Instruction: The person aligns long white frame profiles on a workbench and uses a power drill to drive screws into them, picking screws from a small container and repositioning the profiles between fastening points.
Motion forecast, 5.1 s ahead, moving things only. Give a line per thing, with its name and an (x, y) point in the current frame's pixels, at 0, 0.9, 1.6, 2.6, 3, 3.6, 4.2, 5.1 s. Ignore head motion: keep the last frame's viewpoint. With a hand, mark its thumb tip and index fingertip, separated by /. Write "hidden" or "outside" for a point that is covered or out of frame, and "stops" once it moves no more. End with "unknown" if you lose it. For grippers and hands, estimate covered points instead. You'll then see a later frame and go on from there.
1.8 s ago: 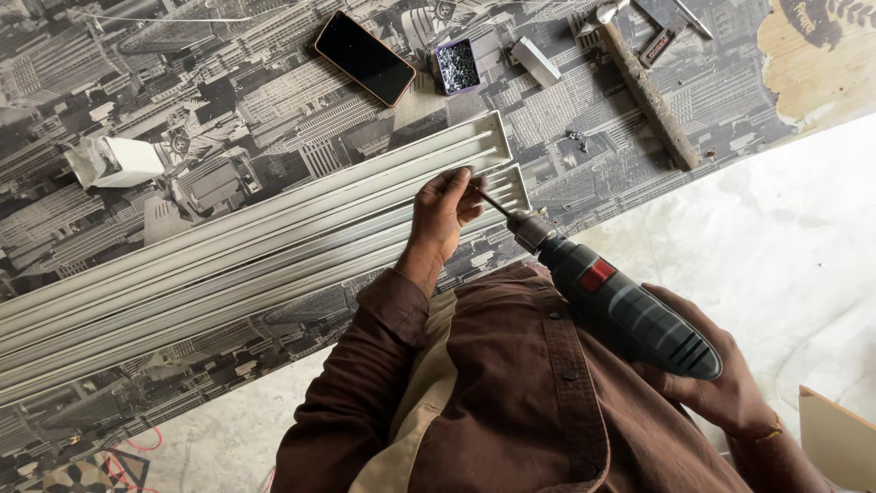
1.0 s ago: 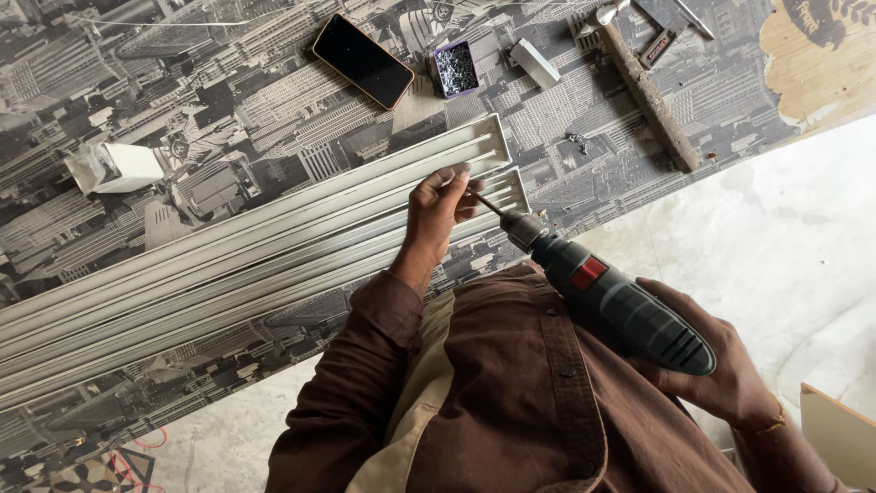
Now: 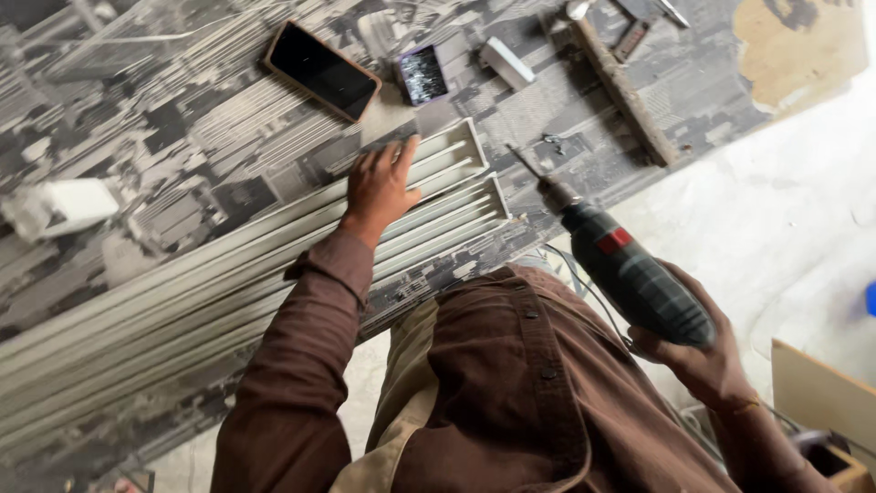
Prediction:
dark green power drill: (626, 268) (617, 232) (558, 187) (543, 191) (531, 169) (790, 135) (852, 41) (823, 46)
long white grooved frame profile: (239, 257) (249, 248) (271, 240) (286, 227) (273, 233) (282, 221) (191, 242) (191, 242)
small metal screw: (509, 147) (489, 148) (481, 143) hidden hidden hidden hidden hidden
left hand: (418, 190)/(415, 135) (450, 190)/(415, 123) (461, 195)/(428, 125) (467, 201)/(443, 133) (468, 194)/(439, 122) (464, 165)/(419, 105) (382, 183)/(363, 208) (328, 239)/(345, 247)
right hand: (637, 335)/(654, 265) (646, 328)/(668, 246) (631, 289)/(647, 199) (643, 268)/(608, 189) (640, 258)/(601, 187) (839, 174)/(766, 168) (798, 60)/(767, 82) (505, 172)/(506, 118)

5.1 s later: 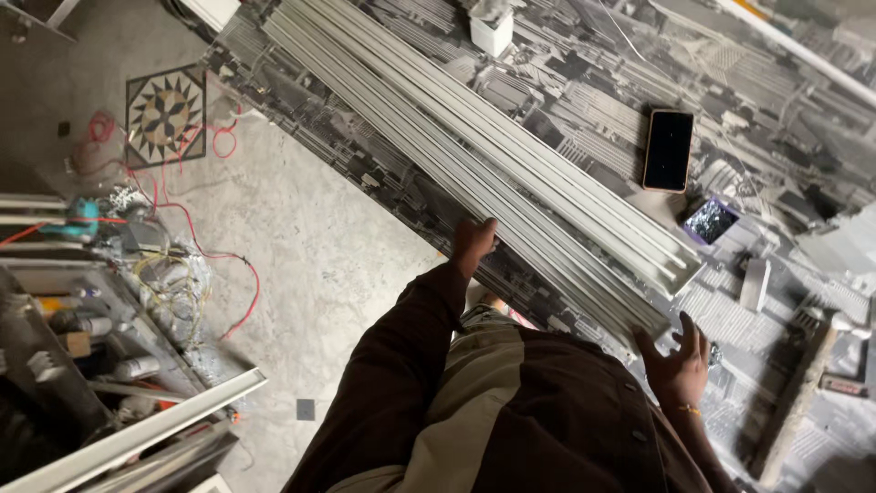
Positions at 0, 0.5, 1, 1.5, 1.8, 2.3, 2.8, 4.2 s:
long white grooved frame profile: (458, 175) (471, 150) (819, 285) (571, 266) (524, 243) (421, 168) (435, 177) (424, 182)
left hand: (498, 215)/(495, 231) (536, 229)/(531, 220) (690, 232)/(728, 206) (593, 244)/(572, 222) (547, 238)/(525, 218) (483, 237)/(502, 193) (487, 245)/(522, 204) (483, 254)/(519, 210)
right hand: (635, 331)/(679, 313) (702, 356)/(748, 334) (752, 379)/(769, 323) (746, 331)/(729, 317) (680, 322)/(658, 312) (633, 333)/(601, 326) (614, 353)/(605, 353) (653, 346)/(653, 361)

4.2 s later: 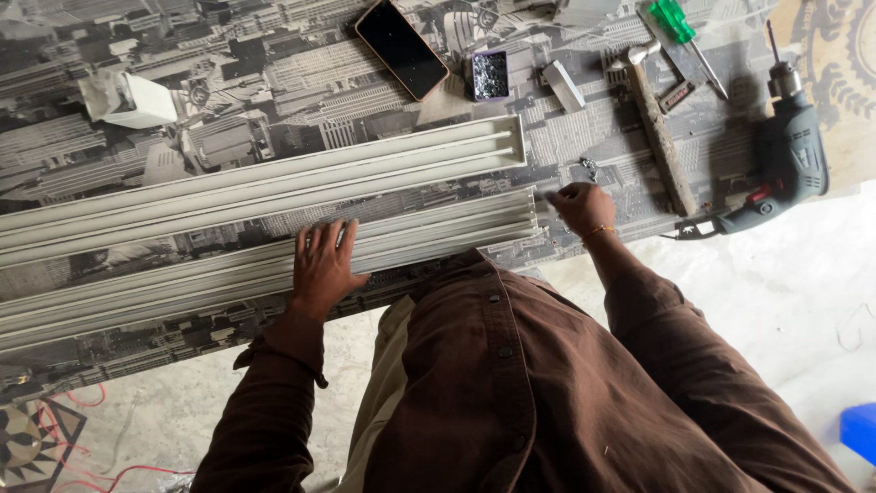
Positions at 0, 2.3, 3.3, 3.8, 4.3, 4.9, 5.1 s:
long white grooved frame profile: (260, 274) (239, 276) stops
small gray end cap: (558, 88) (558, 88) (561, 75) (562, 138) (530, 138) (520, 150) (520, 150)
small gray end cap: (568, 84) (568, 84) (568, 84) (568, 84) (568, 84) (561, 77) (559, 67)
left hand: (369, 277)/(352, 219) (316, 178)/(288, 164) (360, 200)/(350, 133) (402, 194)/(397, 125) (401, 201)/(397, 134) (406, 201)/(402, 131) (415, 204)/(415, 142)
right hand: (545, 194)/(555, 201) (518, 160)/(492, 173) (563, 100)/(575, 64) (576, 133)/(579, 137) (535, 146)/(543, 139) (577, 105)/(566, 82) (569, 102)/(549, 68)

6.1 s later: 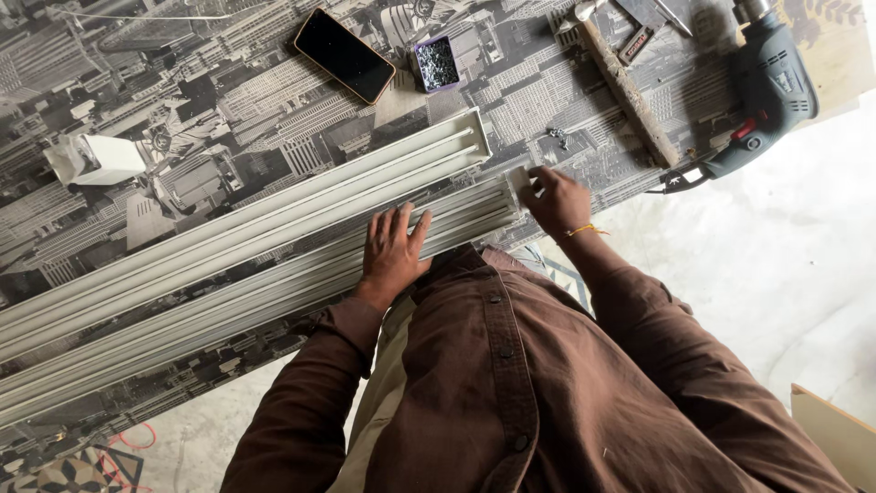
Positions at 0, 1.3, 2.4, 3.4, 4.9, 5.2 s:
wooden-handled hammer: (624, 85) (624, 85) (650, 169) (563, 259) (539, 198) (596, 129)
long white grooved frame profile: (246, 304) (256, 300) (256, 303) (240, 302) (316, 282) (316, 282)
long white grooved frame profile: (239, 230) (239, 230) (239, 230) (239, 230) (340, 184) (356, 180)
left hand: (429, 257)/(428, 210) (430, 257)/(431, 208) (498, 236)/(517, 175) (503, 232)/(517, 177) (470, 171)/(484, 115) (479, 168)/(501, 102)
right hand: (524, 187)/(529, 175) (520, 203)/(515, 188) (623, 217)/(647, 176) (563, 290)/(577, 253) (534, 230)/(555, 189) (598, 185)/(618, 138)

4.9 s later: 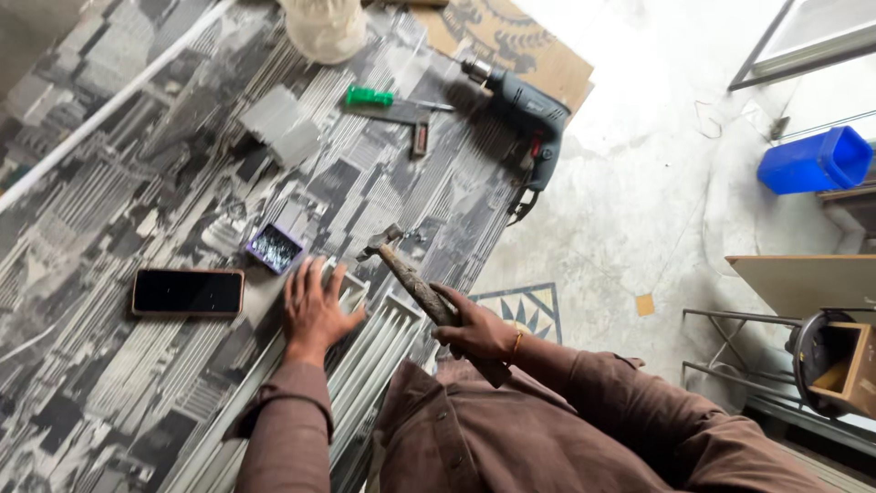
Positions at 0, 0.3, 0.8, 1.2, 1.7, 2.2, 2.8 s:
dark green power drill: (530, 114) (530, 114) (530, 114) (530, 114) (530, 114) (526, 109) (556, 125)
wooden-handled hammer: (427, 299) (435, 213) (405, 178) stops
long white grooved frame profile: (253, 404) (264, 396) (215, 484) stops
small metal screw: hidden hidden hidden hidden (411, 233) (415, 241) (407, 255)
left hand: (361, 310)/(342, 264) (366, 304)/(347, 250) (386, 284)/(345, 244) (428, 277)/(400, 265) (398, 241)/(408, 241) (414, 242)/(412, 238) (402, 259)/(408, 259)
right hand: (438, 334)/(433, 286) (464, 256)/(454, 213) (424, 229)/(410, 207) (412, 231)/(411, 226) (416, 234)/(416, 228) (548, 126)/(564, 131) (584, 136)/(565, 149)

